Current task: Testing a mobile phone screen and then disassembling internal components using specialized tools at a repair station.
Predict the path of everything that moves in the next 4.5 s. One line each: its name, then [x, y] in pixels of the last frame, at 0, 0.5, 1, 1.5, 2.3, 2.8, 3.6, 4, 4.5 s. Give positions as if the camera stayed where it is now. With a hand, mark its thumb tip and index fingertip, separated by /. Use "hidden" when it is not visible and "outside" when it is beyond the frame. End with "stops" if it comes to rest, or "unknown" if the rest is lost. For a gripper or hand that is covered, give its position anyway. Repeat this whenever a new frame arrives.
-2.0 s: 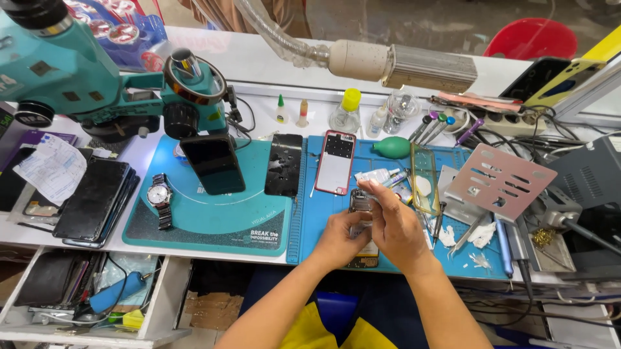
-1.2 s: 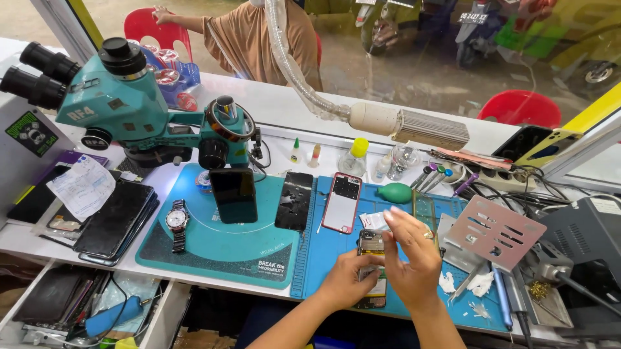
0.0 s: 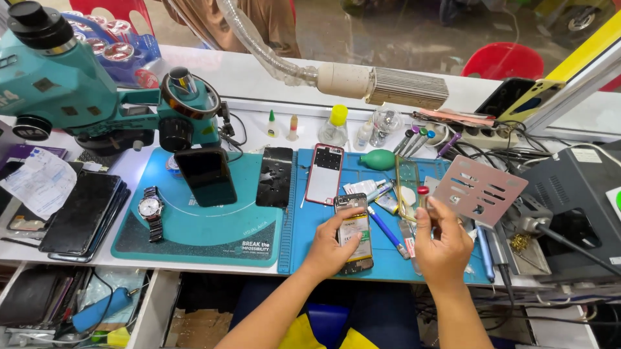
opened phone with exposed battery: [353, 234] [351, 233] [349, 231] [376, 230] [369, 232] stops
red-rimmed phone back cover: [324, 174] [324, 174] [324, 174] [324, 174] [329, 158] [323, 183] [319, 192] stops
red-capped precision screwdriver: [423, 202] [398, 230] [400, 237] stops
left hand: [358, 237]/[362, 213] [354, 227]/[316, 187] [353, 225]/[346, 203] [316, 189]/[315, 174] [306, 169]/[305, 162] [304, 193]/[303, 189] [342, 233]/[339, 226] [352, 247]/[352, 243] [353, 247]/[344, 248]
right hand: [419, 215]/[432, 202] [399, 231]/[400, 223] [374, 242]/[369, 234] [390, 241]/[388, 234] [384, 242]/[383, 233] stops

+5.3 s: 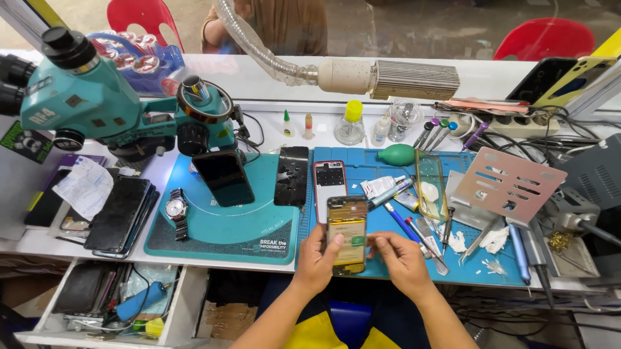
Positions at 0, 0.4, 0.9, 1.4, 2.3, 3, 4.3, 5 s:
opened phone with exposed battery: [346, 235] [299, 231] [297, 231] [319, 200] [322, 198] stops
red-rimmed phone back cover: [330, 184] [337, 193] [347, 200] [351, 215] [354, 216] [362, 221] [359, 210] [353, 212]
green rubber air blower: [397, 155] [397, 155] [397, 155] [397, 155] [393, 152] [421, 183] [381, 157] [385, 154]
left hand: [340, 236]/[341, 230] [290, 229]/[289, 217] [287, 233]/[254, 216] [330, 215]/[330, 228] [341, 221]/[334, 232] [349, 225]/[342, 232] [346, 218]/[342, 227] [345, 218]/[346, 217]
right hand: [376, 242]/[367, 237] [338, 235]/[336, 224] [355, 238]/[354, 234] [364, 255]/[364, 252] [402, 161]/[399, 142] [494, 166]/[416, 173] [398, 169]/[385, 144] [373, 233]/[358, 221]

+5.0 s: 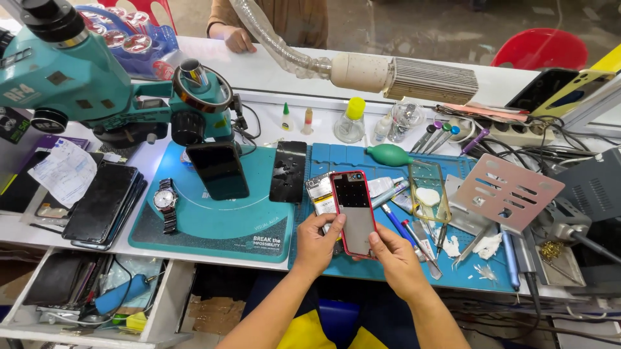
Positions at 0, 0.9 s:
opened phone with exposed battery: [322, 199] [336, 212]
red-rimmed phone back cover: [354, 213] [394, 206]
left hand: [342, 218]/[342, 217] [343, 219]/[319, 192]
right hand: [371, 235]/[356, 221] [425, 215]/[386, 205]

